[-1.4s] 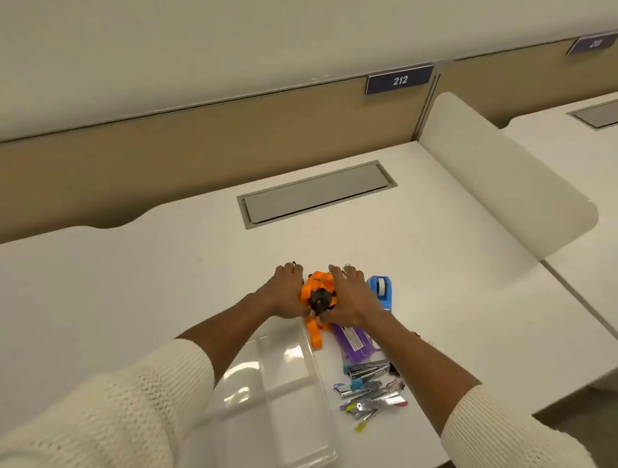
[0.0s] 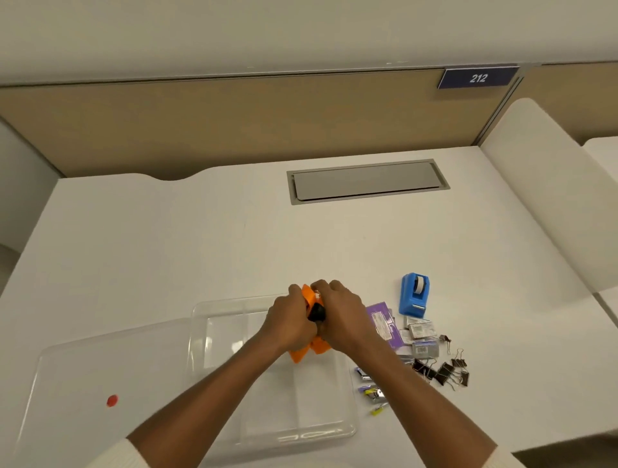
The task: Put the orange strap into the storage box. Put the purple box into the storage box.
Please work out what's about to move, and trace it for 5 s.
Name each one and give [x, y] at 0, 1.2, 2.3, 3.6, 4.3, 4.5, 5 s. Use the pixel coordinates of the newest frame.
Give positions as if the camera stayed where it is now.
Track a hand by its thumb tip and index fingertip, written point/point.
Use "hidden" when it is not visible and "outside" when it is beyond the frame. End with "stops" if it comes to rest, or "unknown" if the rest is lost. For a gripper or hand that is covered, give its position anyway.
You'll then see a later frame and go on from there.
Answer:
purple and gray box: [383, 326] [383, 326] [387, 322] [299, 313] [266, 332] [267, 333] [259, 328]
left hand: [315, 321]/[305, 303] [302, 338]/[308, 341] [389, 313]/[373, 306] [296, 298]/[275, 293] [268, 322]/[249, 316] [267, 324]/[246, 316] [245, 338]/[241, 338]
right hand: [315, 315]/[314, 293] [325, 340]/[318, 332] [387, 325]/[393, 318] [302, 313]/[316, 293] [260, 333]/[278, 301] [262, 336]/[278, 305] [271, 327]/[271, 317]

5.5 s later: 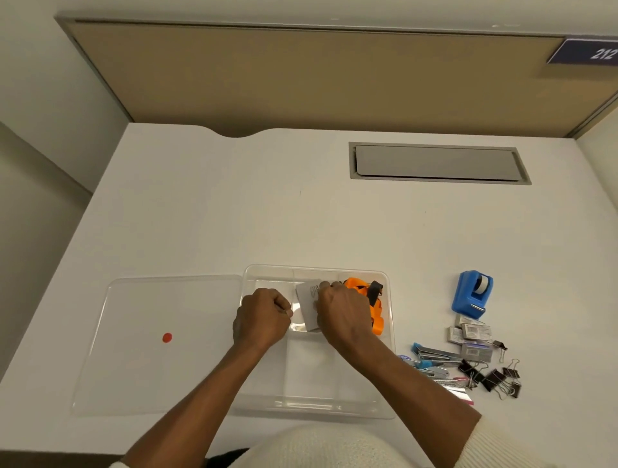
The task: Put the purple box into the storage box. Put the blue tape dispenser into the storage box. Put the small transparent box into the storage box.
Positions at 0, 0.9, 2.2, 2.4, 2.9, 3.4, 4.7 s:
blue tape dispenser: [472, 293] [472, 293] [443, 254] [374, 254] [267, 293] [266, 291] [273, 296]
left hand: [285, 313]/[290, 314] [296, 303]/[286, 300] [441, 229]/[450, 263] [364, 241]/[377, 268] [240, 322]/[229, 329] [238, 325]/[227, 328] [484, 332]/[477, 315]
right hand: [322, 304]/[325, 293] [367, 287]/[369, 268] [429, 268]/[452, 258] [367, 267]/[388, 257] [257, 291]/[284, 275] [254, 296]/[276, 286] [451, 332]/[488, 343]

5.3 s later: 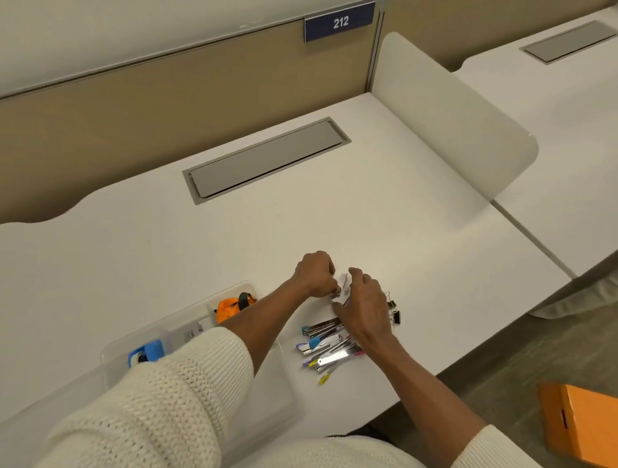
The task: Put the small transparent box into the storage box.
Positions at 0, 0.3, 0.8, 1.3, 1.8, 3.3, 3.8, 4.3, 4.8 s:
small transparent boxes: [342, 286] [338, 276] [244, 312] [278, 363] hidden [274, 403] stops
small transparent box: hidden [347, 296] [302, 314] [278, 333] [280, 338] [252, 391] [257, 393] [246, 379] [247, 388]
left hand: [340, 293]/[332, 281] [340, 288]/[331, 270] [250, 325]/[235, 307] [273, 370]/[267, 353] [272, 402]/[272, 384] [116, 467]/[108, 465] outside/[109, 465] stops
right hand: [335, 302]/[348, 279] [333, 304]/[347, 271] [293, 325]/[292, 298] [273, 342]/[273, 320] [272, 348]/[275, 325] [251, 398]/[242, 384] [258, 392]/[239, 378] [262, 412]/[248, 392] [257, 395]/[239, 371]

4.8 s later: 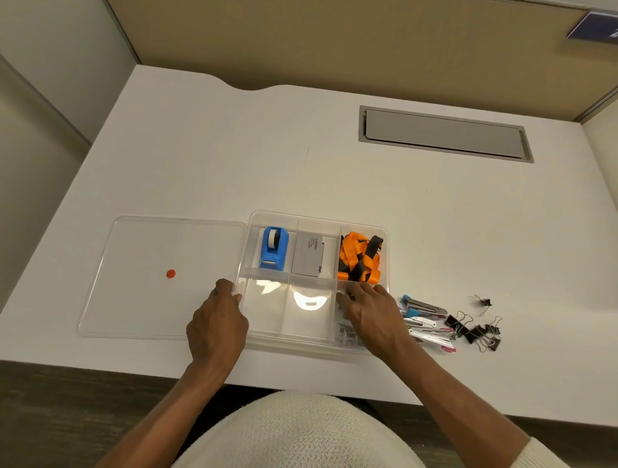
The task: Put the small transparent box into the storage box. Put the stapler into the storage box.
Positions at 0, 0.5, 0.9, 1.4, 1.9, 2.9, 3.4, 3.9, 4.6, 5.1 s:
small transparent box: [346, 310] [344, 317] [343, 325] [354, 322] stops
blue and silver staplers: [423, 309] [423, 309] [423, 309] [425, 308] [440, 317] [443, 325] [408, 275] [324, 298] [304, 313] [304, 313]
yellow and pink metal staplers: [434, 338] [434, 338] [434, 338] [434, 338] [436, 341] [492, 363] [491, 331] [371, 320] [337, 315] [320, 316]
left hand: [234, 302]/[227, 295] [236, 307]/[228, 295] [232, 302]/[227, 294] [264, 308]/[247, 286] [411, 307]/[431, 293] [411, 317]/[426, 311] [422, 293]/[408, 283] [318, 317]/[310, 300] [299, 313]/[289, 317] [235, 283]/[221, 282]
right hand: [346, 321]/[340, 294] [349, 326]/[338, 301] [351, 331]/[337, 307] [432, 316]/[428, 303] [435, 353]/[436, 333] [471, 379]/[474, 362] [477, 351]/[484, 335] [369, 334]/[375, 324] [331, 322]/[343, 316] [317, 334]/[330, 324]

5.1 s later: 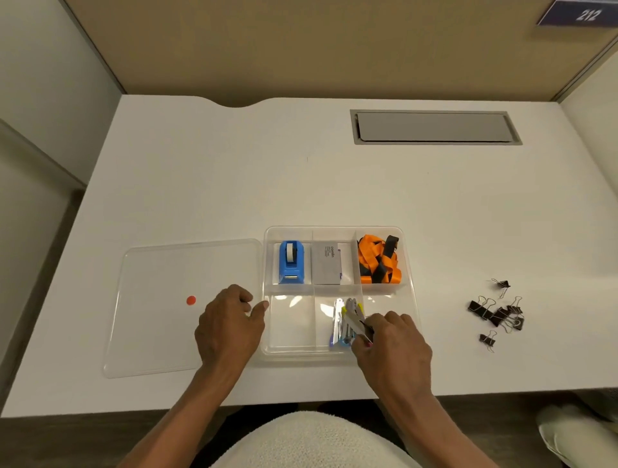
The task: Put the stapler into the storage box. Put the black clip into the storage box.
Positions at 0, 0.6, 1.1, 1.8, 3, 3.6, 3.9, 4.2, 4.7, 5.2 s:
yellow and pink metal staplers: [356, 321] [344, 313] [330, 309] [334, 310] hidden [336, 312] stops
black binder clips: [484, 311] [484, 311] [484, 311] [484, 311] [477, 310] hidden hidden hidden hidden [407, 296]
black binder clips: [507, 317] [507, 317] [507, 317] [507, 317] [491, 322] [484, 322] [480, 324] [479, 329] [479, 326] [484, 295]
left hand: [263, 301]/[249, 302] [261, 302]/[254, 312] [260, 302]/[254, 314] [263, 304]/[258, 318] [487, 312]/[501, 298] [476, 308]/[484, 298] [472, 304]/[477, 290] [456, 308]/[473, 297] [472, 316]/[475, 305] [420, 292]/[425, 280]
right hand: [354, 340]/[364, 328] [338, 312]/[342, 317] [324, 312]/[328, 298] [341, 350]/[342, 328] [493, 328]/[509, 316] [495, 329]/[496, 310] [471, 349]/[486, 310] [475, 329]/[484, 322] [486, 328]/[481, 319] [474, 303]/[474, 290]

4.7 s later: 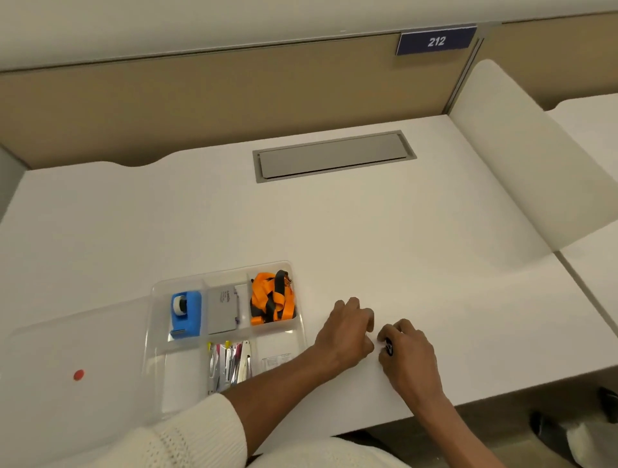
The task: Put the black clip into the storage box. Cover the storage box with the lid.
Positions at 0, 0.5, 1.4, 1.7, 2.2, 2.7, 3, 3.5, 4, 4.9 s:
black binder clips: hidden [276, 336] [185, 396] stops
black binder clips: [389, 346] [371, 317] [188, 369] [191, 366] [195, 363] stops
clear lid with red dot: [78, 375] [78, 375] [78, 375] [78, 375] [79, 376] [79, 376] [30, 373] [99, 332] [223, 332] [228, 327]
left hand: [365, 340]/[368, 328] [279, 331]/[283, 317] [123, 375]/[119, 378] [32, 386]/[23, 401] [13, 405]/outside outside outside outside/[2, 357] [157, 352]/[137, 331] [174, 346]/[129, 320]
right hand: [387, 349]/[382, 340] [352, 329]/[348, 316] [154, 391]/[148, 373] [146, 395]/[149, 362] [85, 422]/[88, 381] [83, 429]/[98, 380] [33, 406]/[60, 365] [93, 357]/[136, 304] [228, 361]/[259, 315] [239, 349]/[273, 301]

